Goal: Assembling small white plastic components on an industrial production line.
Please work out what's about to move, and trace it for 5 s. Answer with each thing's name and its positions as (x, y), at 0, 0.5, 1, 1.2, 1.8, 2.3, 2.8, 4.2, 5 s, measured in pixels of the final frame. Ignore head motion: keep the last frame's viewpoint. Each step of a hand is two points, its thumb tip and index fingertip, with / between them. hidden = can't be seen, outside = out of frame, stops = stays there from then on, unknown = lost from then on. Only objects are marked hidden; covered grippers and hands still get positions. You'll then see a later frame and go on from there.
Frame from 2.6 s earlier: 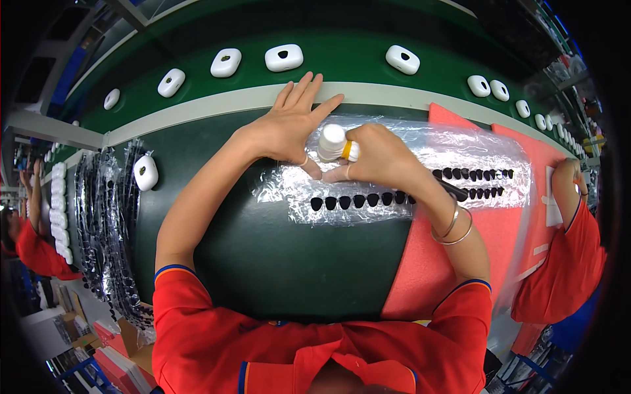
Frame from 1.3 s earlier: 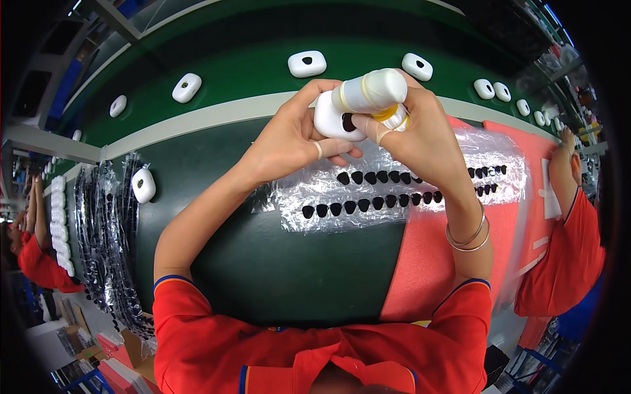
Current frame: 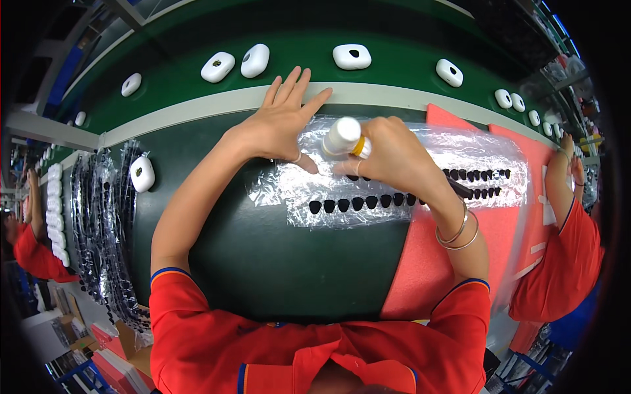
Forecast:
white-headed mallet with black handle: (361, 147) (376, 139) (382, 131) (390, 117) (401, 114) (387, 111) (369, 148) (430, 108) (418, 109)
white plastic earbud case: (254, 60) (277, 64) (302, 33) stops
white plastic earbud case: (218, 67) (218, 67) (242, 59) (276, 56) (363, 116) (342, 97) (367, 42) stops
white plastic earbud case: (142, 174) (142, 174) (142, 174) (142, 174) (142, 174) (142, 174) (142, 174) (385, 119) (387, 123)
small black cover piece: hidden (358, 157) (357, 145) (358, 130) (366, 124) hidden hidden hidden hidden
small black cover piece: hidden (362, 175) (362, 175) (362, 175) (362, 175) (362, 175) hidden (383, 118) (376, 128)
left hand: (309, 169)/(328, 86) (296, 93)/(289, 57) (253, 64)/(233, 37) (288, 80)/(276, 44) (372, 142)/(369, 93) (354, 117)/(354, 81) (310, 140)/(311, 126) (389, 153)/(378, 89) (396, 152)/(382, 105)
right hand: (345, 170)/(359, 146) (368, 161)/(364, 138) (369, 145)/(369, 123) (370, 130)/(372, 109) (376, 124)/(380, 92) (361, 127)/(367, 87) (354, 170)/(368, 150) (402, 119)/(400, 93) (391, 127)/(393, 93)

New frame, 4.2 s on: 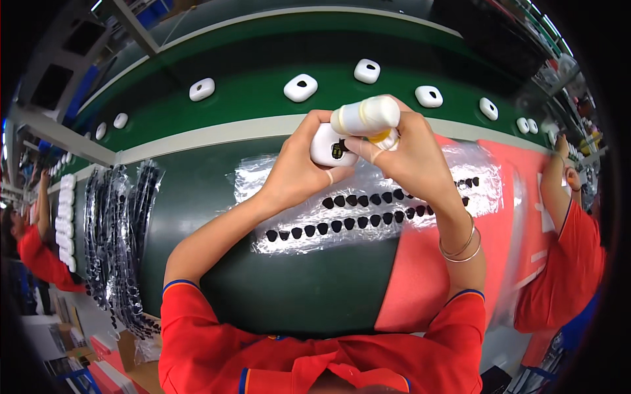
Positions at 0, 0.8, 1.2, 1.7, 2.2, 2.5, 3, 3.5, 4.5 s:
white-headed mallet with black handle: (380, 132) (372, 134) (368, 139) (361, 140) (330, 186) (352, 167) (381, 130) (367, 141) (327, 262)
white plastic earbud case: (333, 146) (329, 149) (325, 147) (311, 124) (316, 101) stops
white plastic earbud case: (202, 90) (202, 90) (202, 90) (202, 90) (202, 90) (202, 90) (315, 116) (330, 145) (229, 120)
small black cover piece: (328, 203) (328, 203) (328, 203) (328, 203) (333, 191) (336, 184) (349, 139) (336, 152) hidden
left hand: (352, 172)/(342, 121) (353, 170)/(346, 134) (350, 164)/(344, 130) (327, 136)/(319, 108) (289, 192)/(289, 123) (276, 135)/(261, 86) (324, 137)/(318, 95) (346, 166)/(345, 121) (227, 139)/(221, 118)
right hand: (355, 144)/(356, 123) (349, 151)/(351, 123) (345, 152)/(352, 122) (336, 160)/(344, 126) (324, 204)/(336, 188) (343, 186)/(340, 169) (356, 145)/(360, 126) (349, 152)/(353, 118) (324, 279)/(299, 245)

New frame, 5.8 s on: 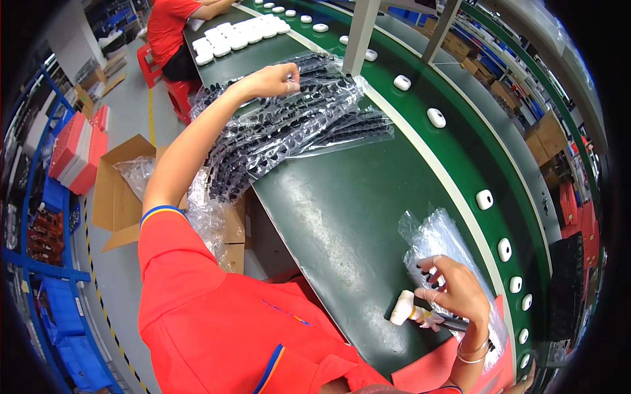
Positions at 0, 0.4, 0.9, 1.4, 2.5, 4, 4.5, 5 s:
clear film strip of black covers: (281, 103) (286, 104) (300, 87) (416, 173) (519, 258) (482, 288) stops
left hand: (295, 86)/(294, 80) (299, 78)/(307, 69) (305, 49)/(308, 34) (404, 176)/(430, 127) (532, 262)/(529, 255) (448, 229)/(455, 220) (443, 232)/(451, 221) (440, 282)/(460, 273)
right hand: (419, 294)/(426, 268) (305, 163)/(307, 117) (360, 66)/(316, 61) (441, 221)/(420, 218) (535, 270)/(530, 232) (503, 336)/(507, 326) (504, 333)/(510, 323) (485, 315)/(498, 300)

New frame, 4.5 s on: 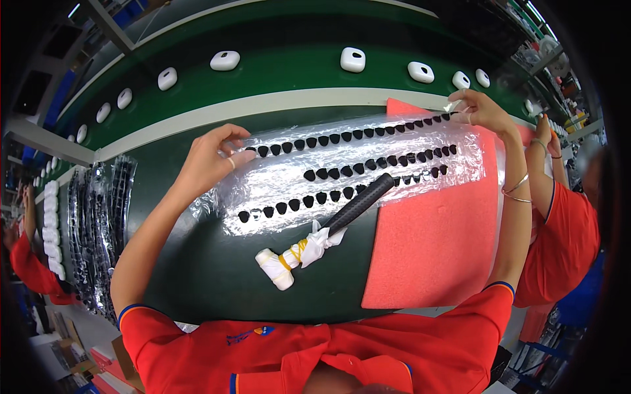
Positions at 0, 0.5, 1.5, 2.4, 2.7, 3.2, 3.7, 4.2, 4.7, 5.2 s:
white-headed mallet with black handle: (321, 236) (321, 236) (312, 250) (348, 133) (366, 104) (362, 108) (377, 113) (337, 160) (383, 98) (364, 107)
white plastic earbud case: (225, 60) (225, 60) (228, 67) (243, 123) (298, 108) (285, 102) (300, 71) (304, 51) stops
white plastic earbud case: (167, 78) (167, 78) (167, 78) (167, 78) (167, 78) (167, 78) (167, 78) (248, 52) (322, 94) (318, 99)
clear film strip of black covers: (352, 135) (352, 135) (336, 137) stops
small black cover piece: (310, 175) (310, 175) (310, 175) (321, 154) (321, 114) (315, 118) hidden hidden hidden hidden
small black cover piece: hidden hidden hidden (323, 172) (323, 172) (323, 172) (323, 172) (332, 140) (343, 102) (329, 109)
left hand: (248, 155)/(246, 134) (305, 190)/(319, 152) (246, 59)/(245, 51) (273, 140)/(267, 110) (332, 142)/(325, 97) (327, 130)/(320, 96) (327, 90)/(315, 67) (262, 60)/(239, 40) (336, 123)/(336, 81) (343, 129)/(339, 94)
right hand: (462, 121)/(456, 104) (414, 136)/(410, 107) (303, 275)/(268, 246) (322, 154)/(325, 140) (330, 110)/(332, 91) (332, 115)/(335, 75) (332, 122)/(339, 92) (321, 176)/(337, 158) (350, 106)/(354, 95) (345, 111)/(349, 82)

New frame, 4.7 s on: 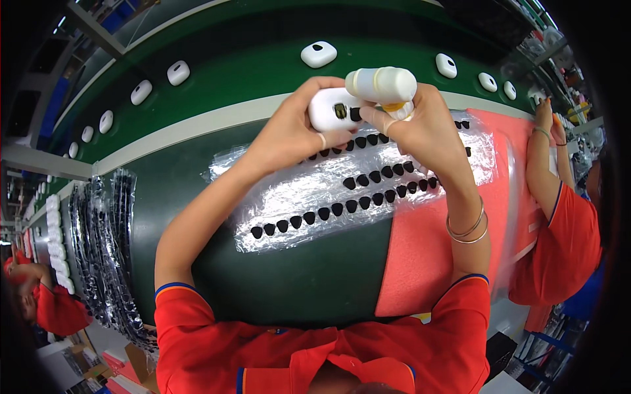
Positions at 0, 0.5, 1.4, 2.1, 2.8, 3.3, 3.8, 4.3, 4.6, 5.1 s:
white-headed mallet with black handle: (394, 102) (375, 112) (357, 157) (391, 108) (390, 115) (390, 133) (382, 148) (386, 109) (375, 121) (362, 124)
white plastic earbud case: (334, 109) (330, 115) (415, 66) stops
white plastic earbud case: (178, 72) (178, 72) hidden (342, 124) (321, 113) (266, 62) (348, 58) stops
white plastic earbud case: (141, 92) (141, 92) (141, 92) (141, 92) (141, 92) (141, 92) (218, 57) (336, 124) (331, 133) (306, 122)
small black cover piece: (356, 114) (341, 123) hidden hidden hidden hidden hidden hidden hidden hidden
small black cover piece: (349, 183) (349, 183) hidden (354, 118) (330, 116) hidden hidden hidden hidden hidden
small black cover piece: hidden hidden hidden (363, 181) (363, 181) (363, 181) (368, 168) (351, 120) (342, 136) hidden
left hand: (347, 132)/(343, 85) (355, 141)/(348, 100) (232, 53)/(200, 44) (355, 146)/(346, 97) (346, 132)/(339, 94) (274, 63)/(260, 46) (229, 50)/(218, 46) (351, 144)/(341, 103) (355, 150)/(346, 106) (338, 134)/(332, 100)
right hand: (362, 116)/(365, 101) (357, 121)/(360, 88) (342, 184)/(360, 159) (362, 116)/(364, 99) (348, 129)/(351, 80) (368, 153)/(375, 132) (370, 164)/(372, 150) (356, 116)/(361, 96) (351, 132)/(352, 107) (340, 140)/(339, 103)

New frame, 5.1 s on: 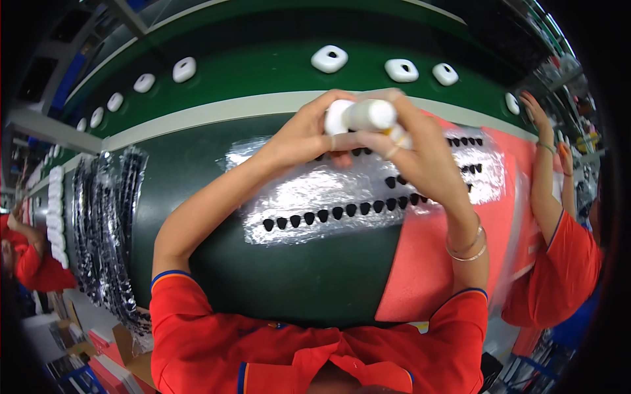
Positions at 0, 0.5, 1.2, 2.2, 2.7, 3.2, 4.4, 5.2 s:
white-headed mallet with black handle: (388, 129) (413, 142) (404, 120) (395, 137) (427, 167) (400, 120) (372, 141) (427, 166)
white plastic earbud case: (341, 118) (327, 58) stops
white plastic earbud case: (184, 69) (184, 69) (330, 105) (334, 117) (285, 66) stops
white plastic earbud case: (144, 83) (144, 83) (144, 83) (144, 83) (144, 83) (215, 47) (315, 129) (286, 63)
white plastic earbud case: (114, 101) (114, 101) (114, 101) (114, 101) (114, 101) (114, 101) (114, 101) (173, 68)
small black cover piece: (390, 182) (390, 182) (361, 125) hidden hidden hidden hidden hidden
small black cover piece: hidden hidden (400, 179) (409, 178) (412, 178) (362, 132) hidden hidden
left hand: (362, 136)/(359, 103) (239, 47)/(209, 35) (338, 130)/(338, 84) (348, 137)/(347, 103) (258, 54)/(233, 39) (232, 51)/(221, 36) (348, 148)/(350, 112) (189, 66)/(162, 59)
right hand: (366, 141)/(368, 106) (391, 159)/(402, 142) (372, 126)/(373, 103) (361, 147)/(365, 112) (414, 179)/(416, 167) (370, 133)/(374, 113) (348, 153)/(348, 112) (413, 177)/(423, 160)

